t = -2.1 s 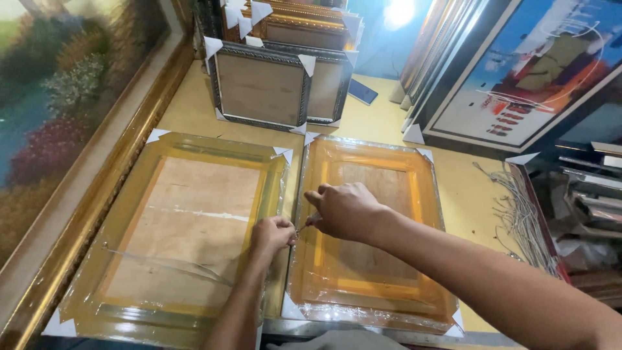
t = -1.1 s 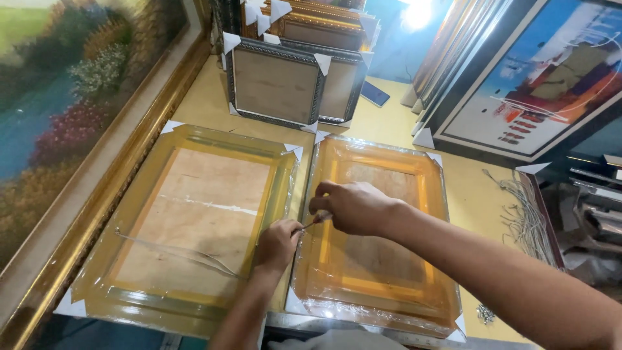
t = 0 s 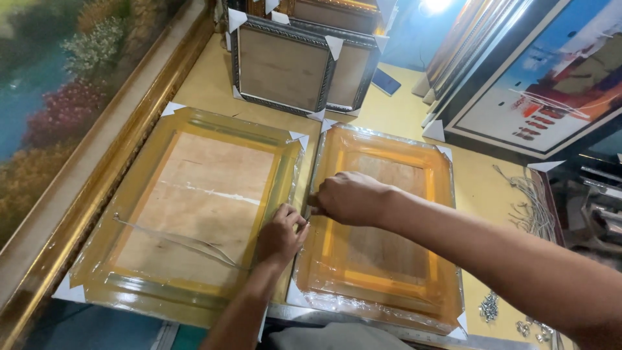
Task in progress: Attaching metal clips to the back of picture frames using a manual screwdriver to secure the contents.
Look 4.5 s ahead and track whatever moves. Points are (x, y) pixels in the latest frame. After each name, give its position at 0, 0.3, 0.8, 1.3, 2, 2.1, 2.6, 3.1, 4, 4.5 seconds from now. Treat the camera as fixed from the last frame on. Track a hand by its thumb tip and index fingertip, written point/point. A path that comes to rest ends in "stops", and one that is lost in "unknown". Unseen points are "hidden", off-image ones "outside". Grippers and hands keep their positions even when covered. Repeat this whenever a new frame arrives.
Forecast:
right hand: (317, 210)/(325, 211) (308, 205)/(319, 206) (325, 200)/(325, 207) (325, 212)/(330, 195) (319, 202)/(330, 205) (329, 204)/(338, 203) (319, 210)/(332, 211) (334, 197)/(314, 211) (332, 196)/(319, 207) (324, 198)/(329, 197)

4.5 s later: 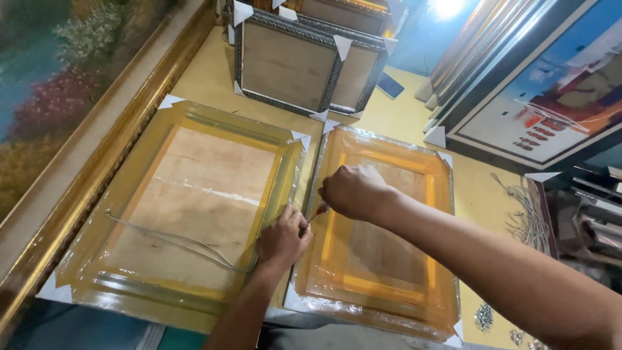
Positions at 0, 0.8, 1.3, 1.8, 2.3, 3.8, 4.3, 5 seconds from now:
right hand: (327, 201)/(331, 200) (325, 200)/(340, 215) (318, 212)/(324, 212) (347, 207)/(323, 191) (321, 203)/(326, 212) (320, 210)/(326, 211) (327, 211)/(313, 209) (311, 209)/(315, 195)

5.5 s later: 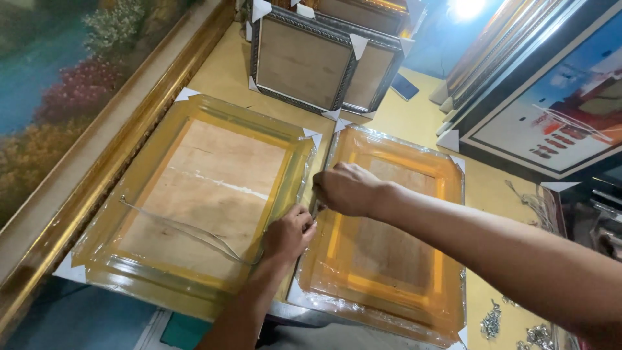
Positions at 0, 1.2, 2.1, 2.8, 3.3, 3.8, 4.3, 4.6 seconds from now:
right hand: (317, 193)/(324, 197) (346, 199)/(327, 200) (339, 201)/(328, 205) (323, 211)/(319, 188) (316, 207)/(322, 210) (338, 196)/(330, 204) (322, 206)/(328, 202) (335, 197)/(336, 204)

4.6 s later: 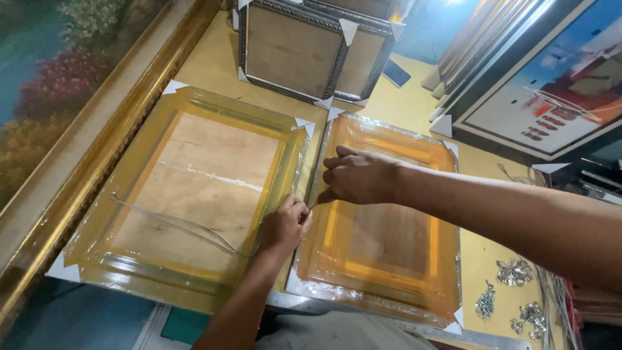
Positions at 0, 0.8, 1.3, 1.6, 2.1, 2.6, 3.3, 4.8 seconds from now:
screwdriver with red and clear handle: (320, 201) (317, 200) (325, 198) (318, 203) (328, 195) (312, 196) (311, 205) (363, 206)
right hand: (332, 187)/(334, 194) (333, 187)/(321, 193) (326, 191)/(329, 182) (329, 202)/(325, 202) (333, 201)/(327, 179) (310, 198)/(311, 195) (314, 207)/(315, 208) (380, 203)/(375, 222)

